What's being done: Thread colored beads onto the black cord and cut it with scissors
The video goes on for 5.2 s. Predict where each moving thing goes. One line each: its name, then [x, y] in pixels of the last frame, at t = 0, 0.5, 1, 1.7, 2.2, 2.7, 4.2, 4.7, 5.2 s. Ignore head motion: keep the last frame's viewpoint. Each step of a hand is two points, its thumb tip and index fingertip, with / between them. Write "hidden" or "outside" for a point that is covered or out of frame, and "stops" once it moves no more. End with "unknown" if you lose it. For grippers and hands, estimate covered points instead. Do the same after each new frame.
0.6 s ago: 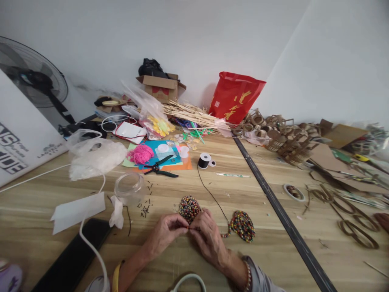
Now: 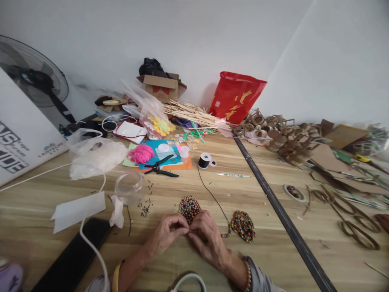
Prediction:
left hand: [190, 230]/[188, 233] [187, 224]/[185, 229] [187, 225]/[188, 230] [187, 221]/[188, 224] [188, 220]/[188, 224] [185, 216]/[188, 219] [189, 224]/[190, 223] stops
right hand: [191, 234]/[189, 233] [194, 237]/[195, 230] [194, 229]/[190, 233] [198, 222]/[196, 227] [198, 221]/[196, 227] [199, 221]/[197, 227] [198, 226]/[195, 230] stops

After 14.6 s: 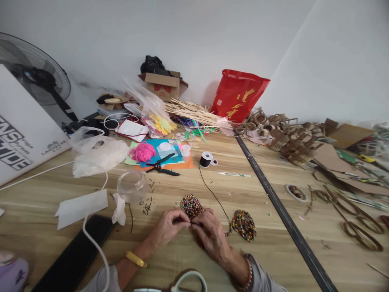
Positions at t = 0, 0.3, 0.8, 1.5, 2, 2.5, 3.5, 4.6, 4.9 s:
left hand: [190, 224]/[189, 226] [190, 224]/[189, 227] [190, 220]/[188, 223] [192, 220]/[189, 226] [171, 232]/[175, 236] [175, 227]/[175, 234] [185, 225]/[187, 226] [189, 228]/[188, 227] [189, 229]/[188, 227]

